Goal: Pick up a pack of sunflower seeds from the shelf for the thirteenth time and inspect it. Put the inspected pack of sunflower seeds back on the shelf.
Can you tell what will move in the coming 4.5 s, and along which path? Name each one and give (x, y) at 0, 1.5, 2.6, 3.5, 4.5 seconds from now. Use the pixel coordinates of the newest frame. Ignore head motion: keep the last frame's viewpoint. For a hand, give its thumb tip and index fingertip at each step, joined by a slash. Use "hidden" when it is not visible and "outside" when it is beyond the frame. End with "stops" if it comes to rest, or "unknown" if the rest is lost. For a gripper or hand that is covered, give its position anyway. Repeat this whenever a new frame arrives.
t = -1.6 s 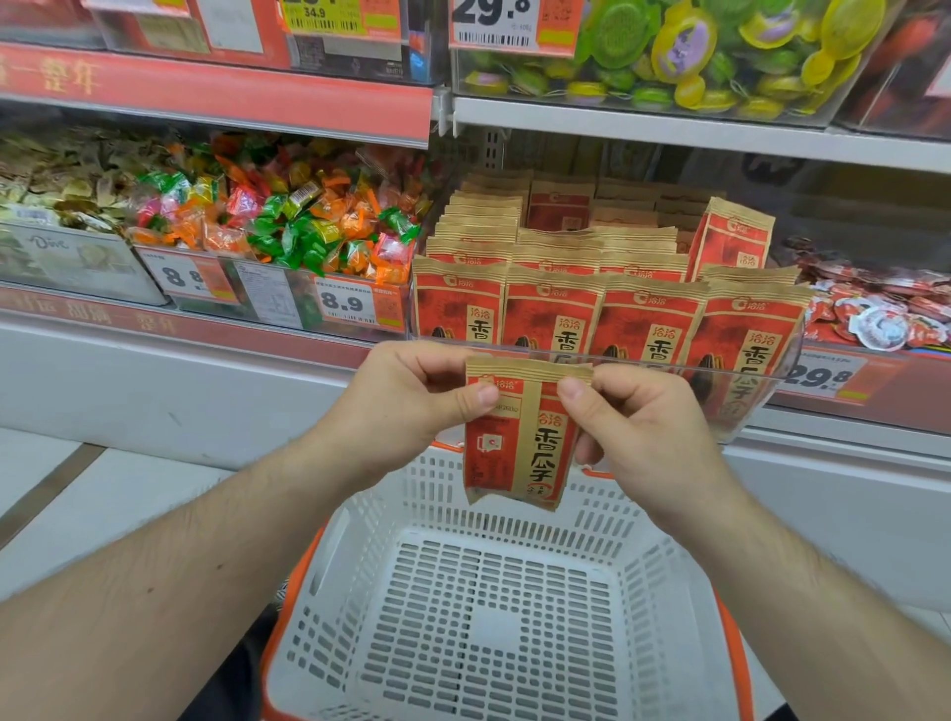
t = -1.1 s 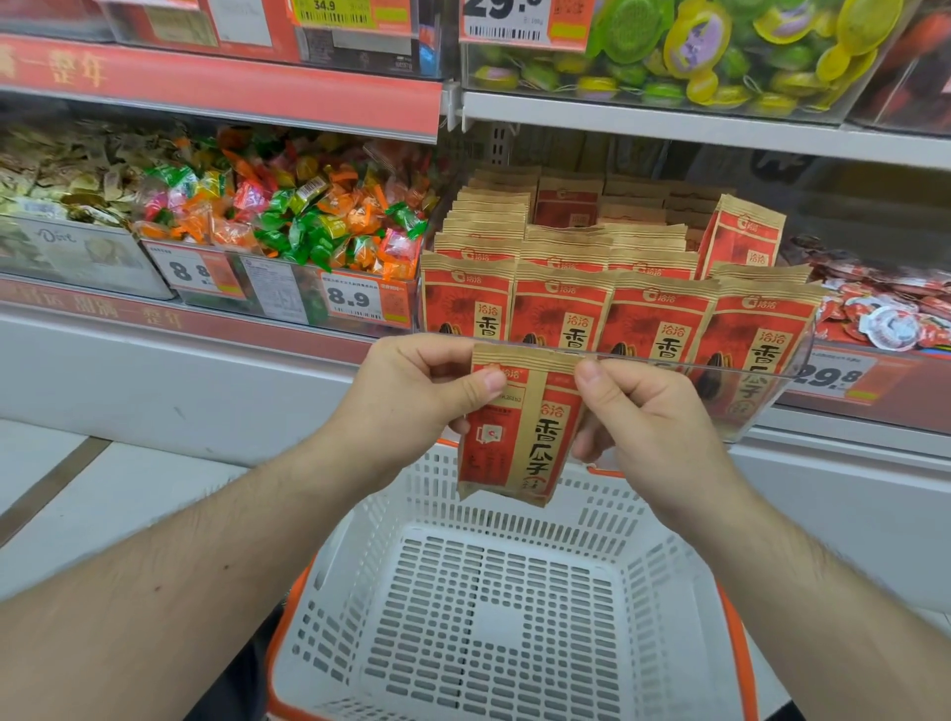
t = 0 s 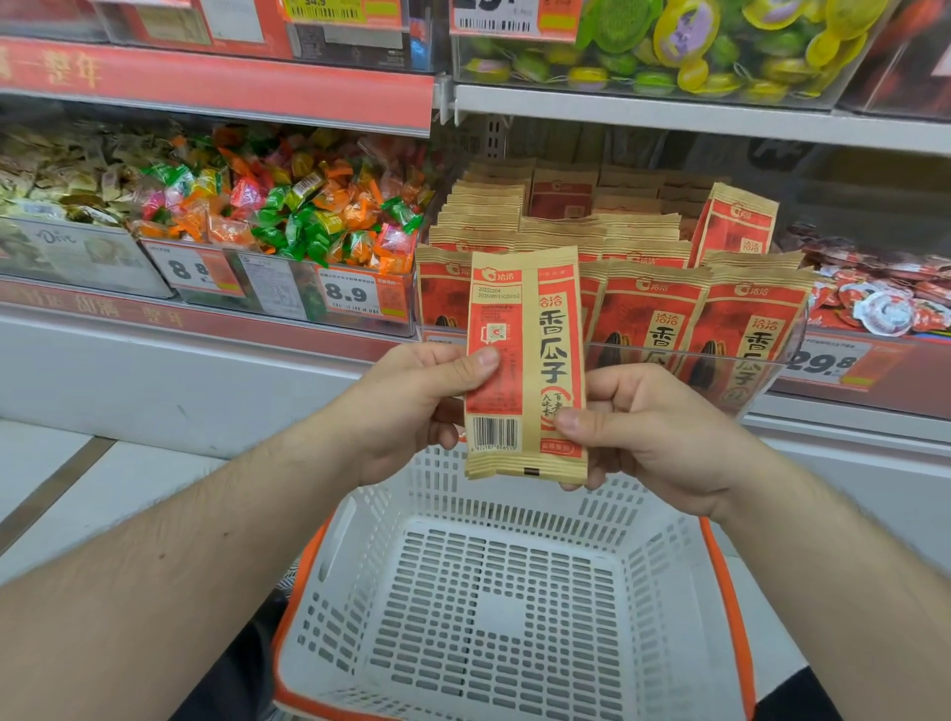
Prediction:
red and tan sunflower seed pack: (525, 366) (529, 469) (506, 437) (584, 311) (566, 181)
left hand: (514, 361)/(514, 387) (526, 428)/(544, 412) (488, 417)/(521, 388) (516, 231)/(542, 224) (577, 308)/(563, 229)
right hand: (553, 423)/(531, 419) (543, 388)/(536, 427) (513, 482)/(536, 421) (605, 328)/(606, 315) (590, 171)/(587, 165)

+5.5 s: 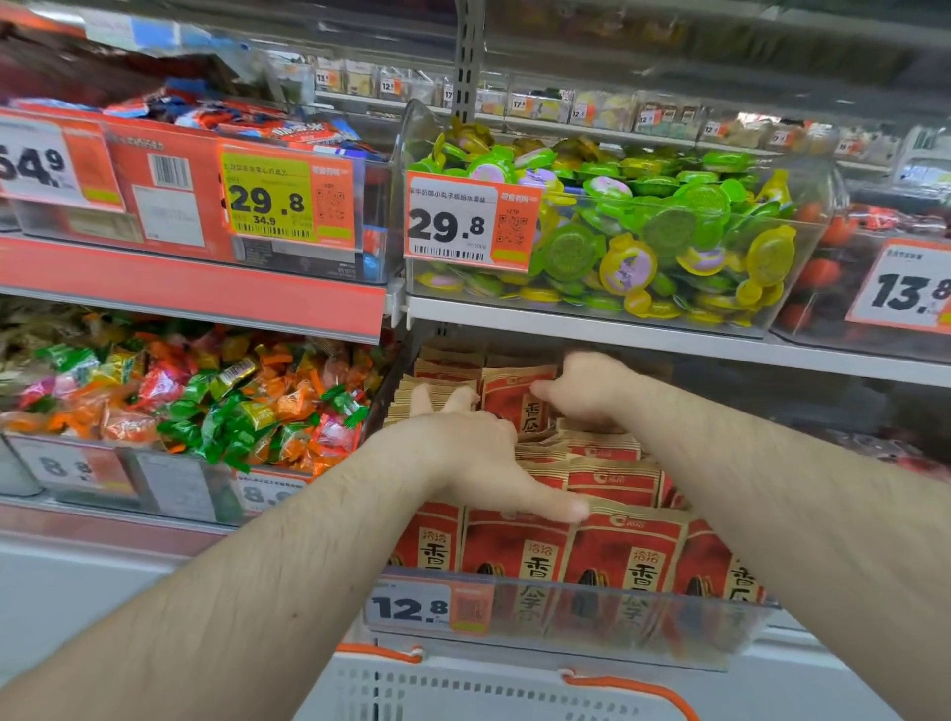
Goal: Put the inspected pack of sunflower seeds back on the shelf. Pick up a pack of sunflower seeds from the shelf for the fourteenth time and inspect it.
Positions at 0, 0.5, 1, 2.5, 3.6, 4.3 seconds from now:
red and tan sunflower seed pack: hidden hidden hidden outside (512, 669) (521, 650)
left hand: (580, 507)/(494, 453) (572, 458)/(485, 455) (579, 452)/(495, 424) (489, 663)/(489, 676) (478, 654)/(499, 630) outside/(513, 657)
right hand: (532, 380)/(560, 379) (510, 404)/(515, 378) (494, 385)/(501, 416) (568, 614)/(528, 650) (564, 716)/(529, 699) outside/(517, 693)

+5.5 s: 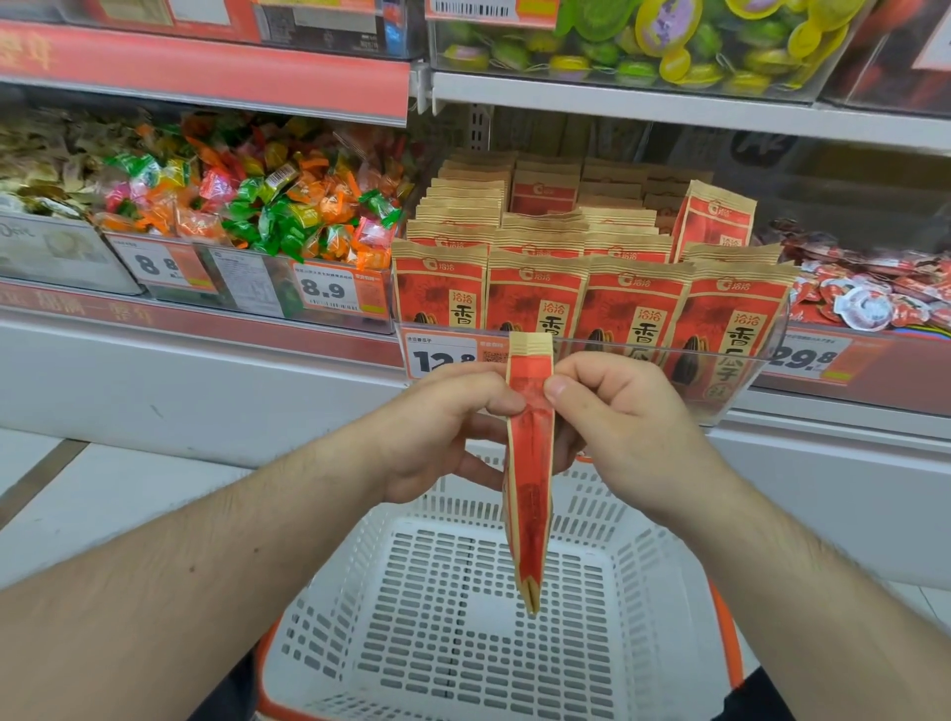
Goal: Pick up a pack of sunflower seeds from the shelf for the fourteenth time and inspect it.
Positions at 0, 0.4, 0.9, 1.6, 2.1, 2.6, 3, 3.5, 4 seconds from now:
red and tan sunflower seed pack: (529, 468) (507, 430) (508, 429) (482, 420) (496, 432) (509, 457) (494, 454) (521, 381) (512, 380)
left hand: (521, 409)/(555, 410) (498, 373)/(521, 373) (497, 374)/(515, 377) (514, 392)/(503, 372) (489, 400)/(523, 370) (471, 321)/(536, 360) (459, 322)/(519, 356) (513, 395)/(535, 372) (503, 371)/(528, 361)
right hand: (546, 379)/(540, 419) (515, 475)/(555, 489) (522, 471)/(548, 499) (475, 498)/(545, 503) (511, 418)/(550, 414) (556, 366)/(550, 396) (533, 389)/(524, 422) (544, 380)/(541, 403) (538, 438)/(517, 411)

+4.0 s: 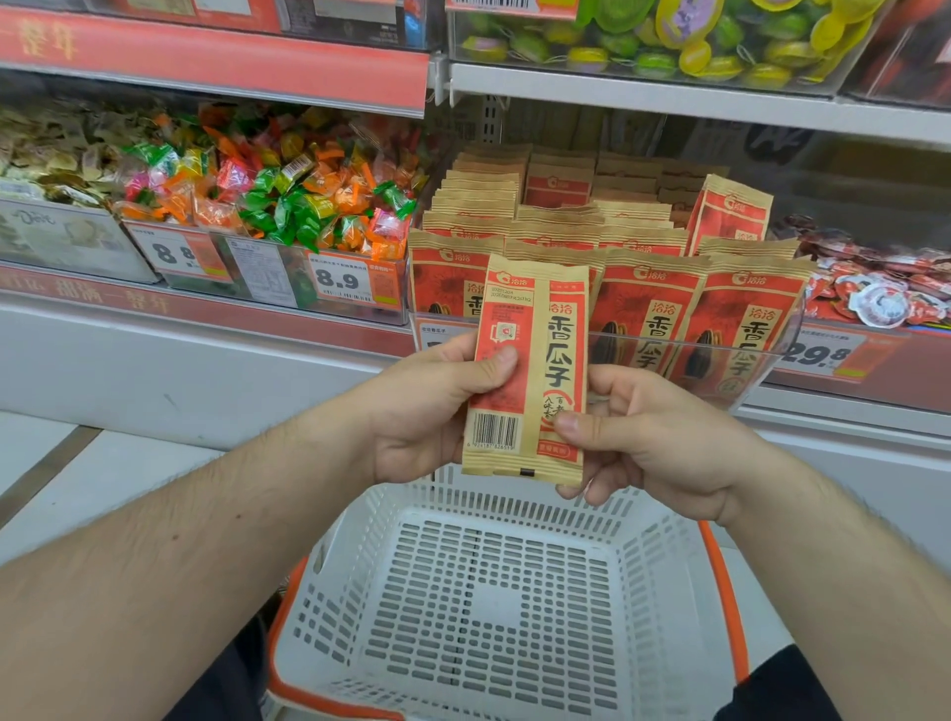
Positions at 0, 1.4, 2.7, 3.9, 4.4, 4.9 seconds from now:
red and tan sunflower seed pack: (528, 370) (530, 440) (523, 414) (542, 395) (545, 385) (538, 424)
left hand: (519, 361)/(542, 352) (542, 404)/(521, 378) (515, 356)/(513, 368) (503, 375)/(531, 366) (506, 376)/(535, 353) (524, 403)/(537, 402)
right hand: (554, 426)/(531, 401) (558, 372)/(558, 411) (538, 468)/(548, 494) (538, 403)/(555, 377) (537, 406)/(562, 383) (559, 383)/(545, 400)

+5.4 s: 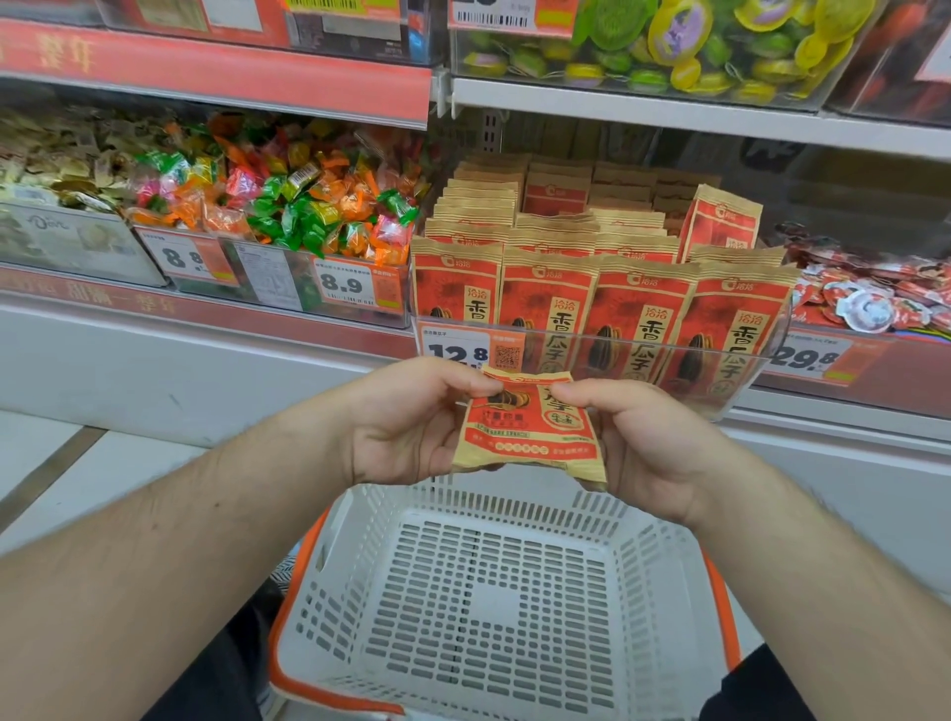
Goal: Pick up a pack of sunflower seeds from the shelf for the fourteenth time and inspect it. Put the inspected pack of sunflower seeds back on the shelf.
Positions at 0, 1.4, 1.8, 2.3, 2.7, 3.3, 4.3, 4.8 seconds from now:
red and tan sunflower seed pack: (530, 421) (668, 148) (608, 126) (566, 185) (551, 211) hidden hidden hidden
red and tan sunflower seed pack: (556, 196) hidden hidden hidden hidden hidden (577, 115) (524, 236)
left hand: (501, 399)/(525, 408) (539, 153)/(534, 138) (583, 258)/(556, 193) (597, 260)/(561, 232) (595, 261)/(563, 219) (597, 262)/(553, 242) (568, 37)/outside (507, 105)/(530, 115)
right hand: (542, 397)/(522, 418) (678, 180)/(673, 168) (627, 140)/(624, 139) (579, 181)/(575, 190) (560, 196)/(585, 194) (548, 212)/(557, 224) (628, 46)/(613, 48) (559, 108)/(556, 157)

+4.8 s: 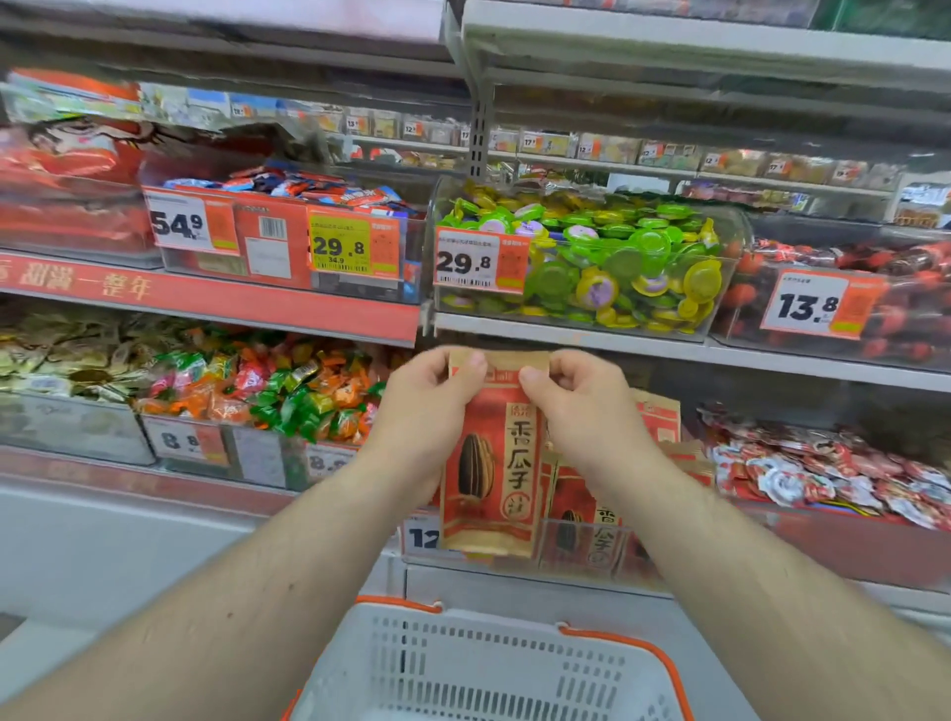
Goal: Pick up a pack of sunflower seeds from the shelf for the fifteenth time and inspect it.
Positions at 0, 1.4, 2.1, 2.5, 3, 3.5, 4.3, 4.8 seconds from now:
red and tan sunflower seed pack: (495, 453) (506, 573) (496, 580) (496, 584) (492, 537) (501, 536) (470, 586) (494, 639)
left hand: (479, 359)/(496, 369) (500, 549)/(501, 526) (468, 522)/(482, 536) (473, 509)/(481, 544) (478, 531)/(486, 534) (485, 594)/(497, 543) (502, 614)/(491, 554) (495, 607)/(509, 566)
right hand: (516, 363)/(516, 392) (530, 539)/(533, 549) (517, 554)/(527, 593) (518, 554)/(529, 599) (514, 586)/(498, 578) (523, 578)/(502, 570) (487, 595)/(493, 607) (505, 567)/(506, 608)

